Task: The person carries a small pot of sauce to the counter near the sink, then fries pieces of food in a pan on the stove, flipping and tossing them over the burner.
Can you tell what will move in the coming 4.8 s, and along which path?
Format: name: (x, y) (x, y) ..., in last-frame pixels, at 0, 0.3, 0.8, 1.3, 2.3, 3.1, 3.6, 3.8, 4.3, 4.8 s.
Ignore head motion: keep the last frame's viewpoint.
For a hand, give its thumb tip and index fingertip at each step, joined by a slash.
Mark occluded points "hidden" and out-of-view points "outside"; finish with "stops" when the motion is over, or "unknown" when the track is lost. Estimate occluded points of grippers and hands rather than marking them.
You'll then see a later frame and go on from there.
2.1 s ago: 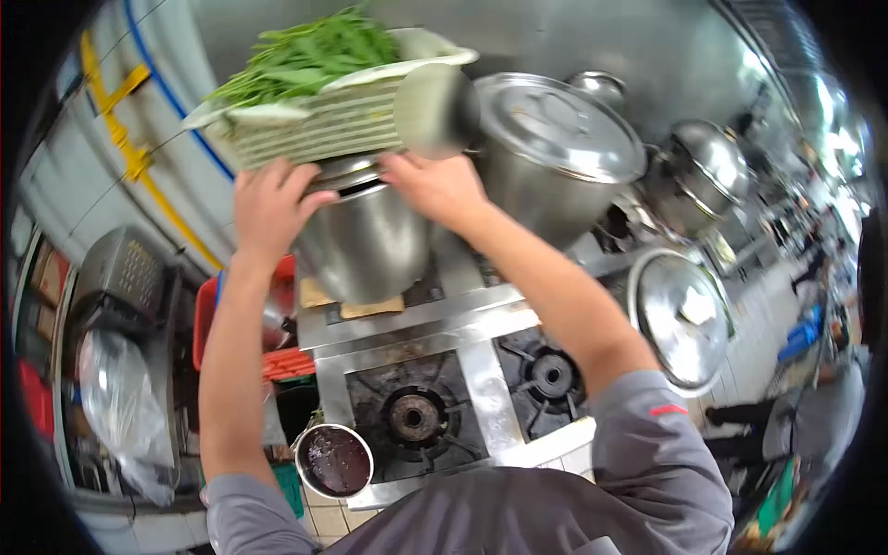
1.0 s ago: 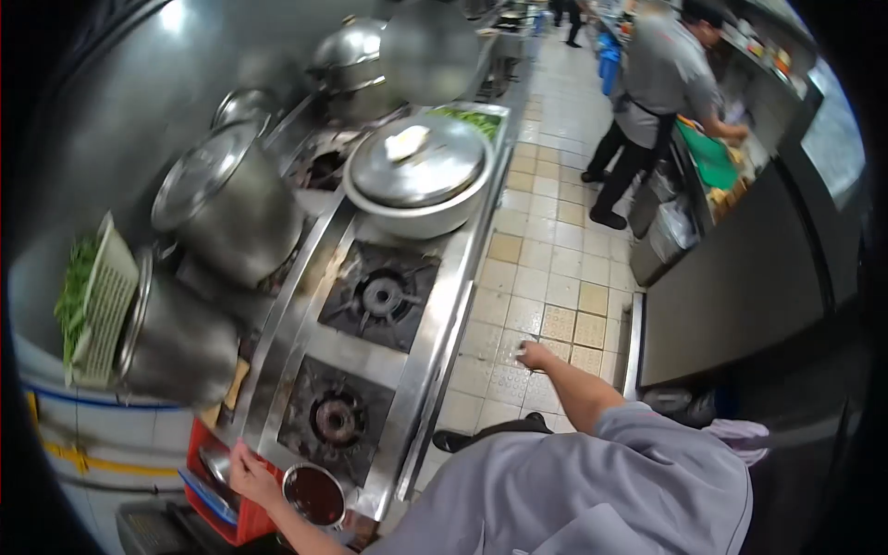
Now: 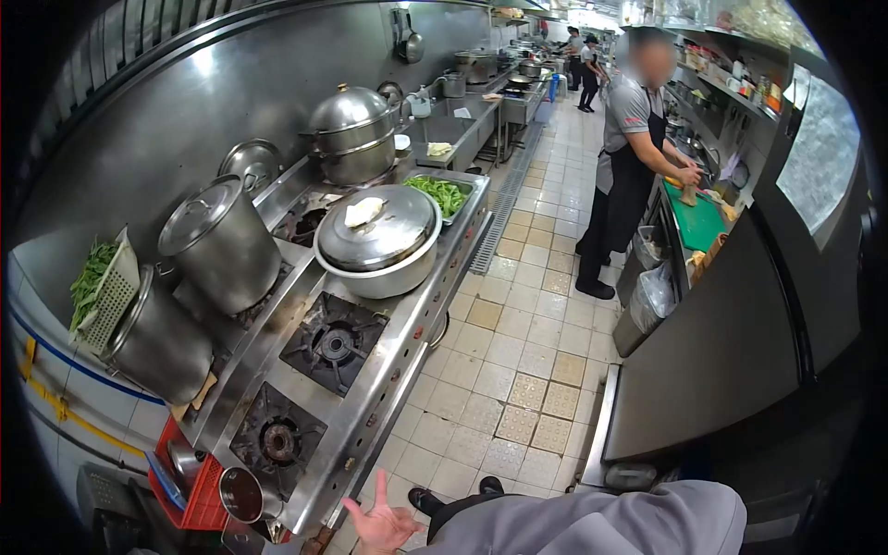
small steel pot of dark sauce: (244, 495) (244, 495) (244, 495) (244, 495) (244, 495) (243, 494) (243, 494) (242, 494) (236, 477) (327, 401)
left hand: (355, 497)/(403, 483) (389, 503)/(398, 502) outside outside (207, 529)/(221, 530) (213, 501)/(223, 502) (217, 497)/(222, 501) (215, 495)/(220, 500) (199, 478)/(205, 484) (276, 401)/(282, 410)
right hand: (561, 474)/(567, 467) (491, 462)/(495, 455) (512, 507)/(520, 504) (514, 518)/(523, 518) (255, 435)/(263, 453) (256, 472)/(264, 479) (253, 481)/(257, 485) (251, 480)/(253, 483) (252, 462)/(253, 464) (356, 377)/(362, 381)

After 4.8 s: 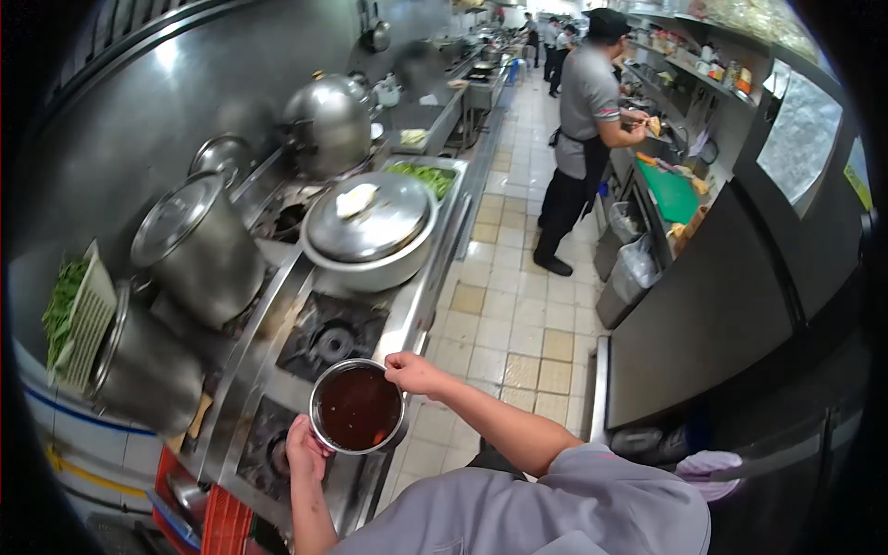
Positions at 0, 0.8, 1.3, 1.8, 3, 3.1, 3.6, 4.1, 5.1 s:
small steel pot of dark sauce: (358, 407) (510, 216) (508, 160) (498, 125) (488, 82) (488, 80) (477, 72) (462, 73) (453, 76)
left hand: (303, 417)/(312, 426) (485, 211)/(485, 214) (494, 157)/(492, 155) (488, 122)/(486, 121) (483, 77)/(481, 76) (482, 77)/(481, 75) (470, 68)/(469, 68) (453, 70)/(454, 69) (443, 74)/(444, 73)
right hand: (389, 376)/(396, 378) (529, 197)/(532, 200) (524, 145)/(527, 146) (507, 112)/(510, 113) (496, 74)/(497, 76) (496, 72)/(497, 74) (485, 65)/(485, 66) (471, 68)/(472, 68) (463, 71)/(464, 71)

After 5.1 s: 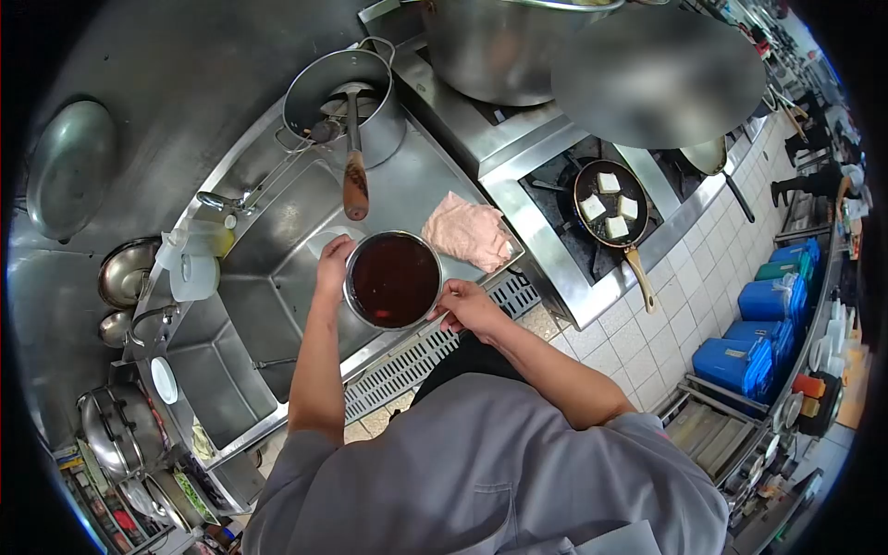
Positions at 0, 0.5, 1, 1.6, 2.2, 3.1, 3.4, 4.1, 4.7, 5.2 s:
small steel pot of dark sauce: (394, 280) (406, 263) (413, 242) stops
black frying pan with wooden handle: (610, 204) (610, 204) (610, 204) (610, 204) (613, 211) (618, 219) (621, 224) (622, 218) (616, 213) (616, 213)
left hand: (353, 242)/(350, 252) (367, 227)/(373, 225) (372, 200)/(380, 194) (401, 396)/(413, 401) (776, 461)/(784, 447) (783, 501)/(796, 491) (772, 502)/(784, 495) (754, 470)/(758, 455) (526, 504)/(524, 509) (356, 319)/(363, 317)
right hand: (442, 298)/(442, 304) (455, 284)/(454, 286) (463, 266)/(457, 267) (642, 368)/(639, 368) (644, 284)/(647, 293) (648, 293)/(652, 301) (652, 299)/(656, 306) (653, 300)/(651, 308) (669, 380)/(668, 390) (490, 303)/(487, 314)

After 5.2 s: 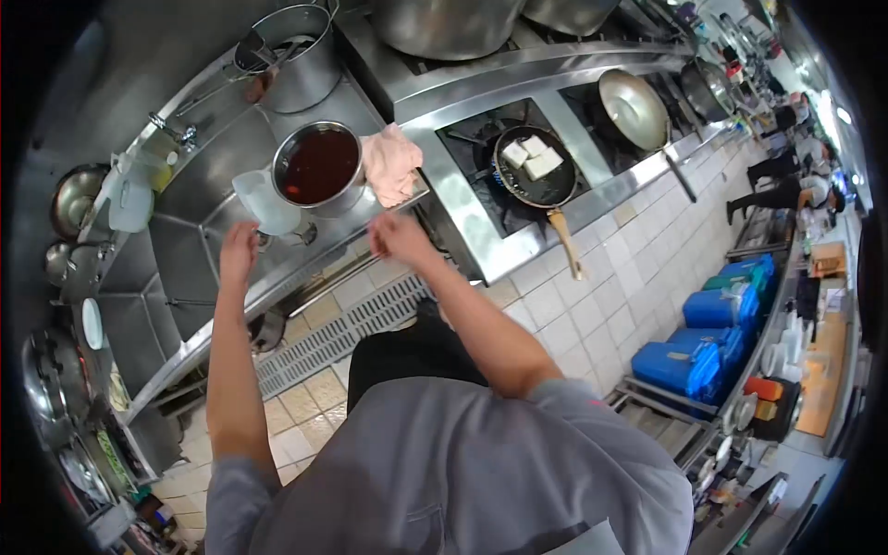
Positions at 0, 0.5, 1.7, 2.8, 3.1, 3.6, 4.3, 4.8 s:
black frying pan with wooden handle: (534, 168) (534, 168) (548, 169) (692, 64) (715, 45) (708, 29) (710, 31) (714, 33)
left hand: (246, 226)/(254, 226) (255, 174)/(262, 186) (363, 462)/(367, 460) (471, 397)/(465, 392) (525, 296)/(520, 299) (677, 290)/(667, 294) (714, 298)/(705, 299) (715, 305)/(706, 301)
right hand: (378, 223)/(375, 236) (471, 171)/(470, 175) (563, 243)/(561, 244) (718, 114)/(714, 114) (732, 72)/(730, 75) (718, 50)/(719, 52) stops

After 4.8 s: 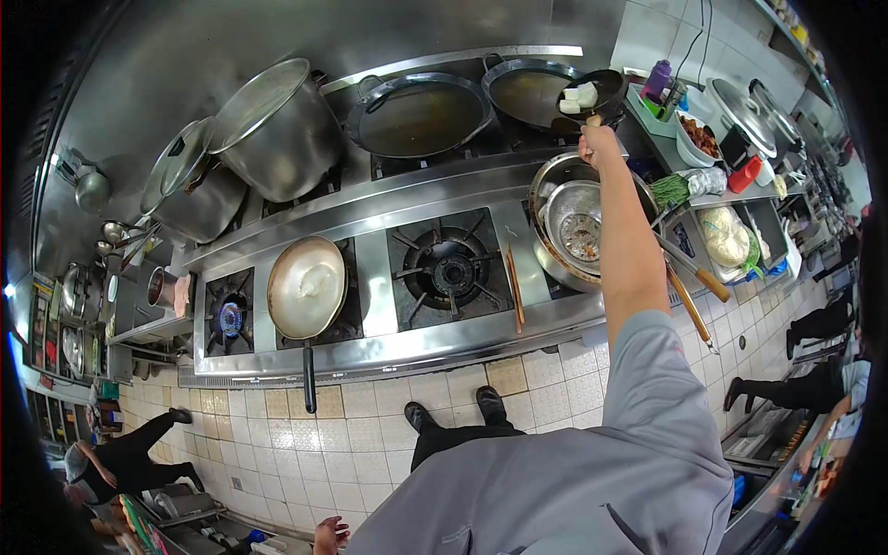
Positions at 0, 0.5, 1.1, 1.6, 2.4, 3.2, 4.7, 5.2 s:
black frying pan with wooden handle: (591, 96) (593, 93) (280, 197) (211, 324) (213, 314) (219, 319) stops
left hand: (342, 529)/(343, 518) (346, 526)/(347, 520) (309, 515)/(316, 511) (273, 529)/(280, 526) (239, 496)/(249, 497) (198, 458)/(206, 464) (144, 313)/(150, 311) (152, 297)/(155, 295)
right hand: (581, 125)/(584, 132) (584, 121)/(587, 127) (290, 286)/(282, 295) (211, 373)/(215, 377) (209, 352)/(212, 357) (211, 365)/(217, 364) (173, 386)/(177, 377) (244, 508)/(247, 511)

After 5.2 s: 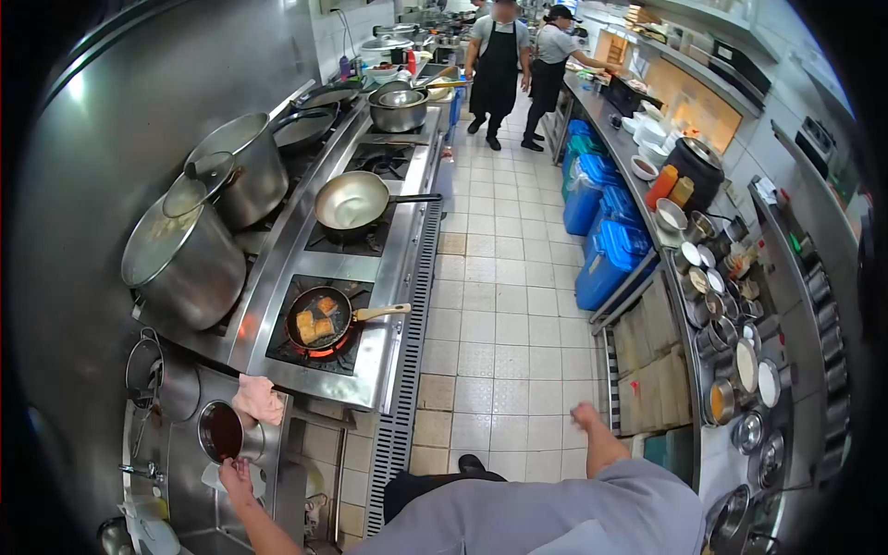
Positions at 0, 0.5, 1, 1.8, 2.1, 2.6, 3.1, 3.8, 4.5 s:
pink cloth: (258, 400) (258, 400) (258, 400) (258, 400) (258, 400) (254, 401) (282, 378) (254, 406) (260, 408)
left hand: (227, 456)/(228, 455) (206, 472)/(223, 466) (192, 473)/(210, 467) (204, 470)/(213, 467) (197, 447)/(199, 445) (200, 443)/(199, 438) (199, 441)/(198, 437) (193, 437)/(199, 438) (179, 438)/(188, 439)
right hand: (570, 413)/(573, 413) (407, 466)/(396, 470) (292, 399)/(306, 374) (252, 310)/(236, 330) (238, 430)/(243, 433) (243, 410)/(239, 397) (286, 390)/(281, 381) (260, 413)/(251, 398) (387, 404)/(390, 374)

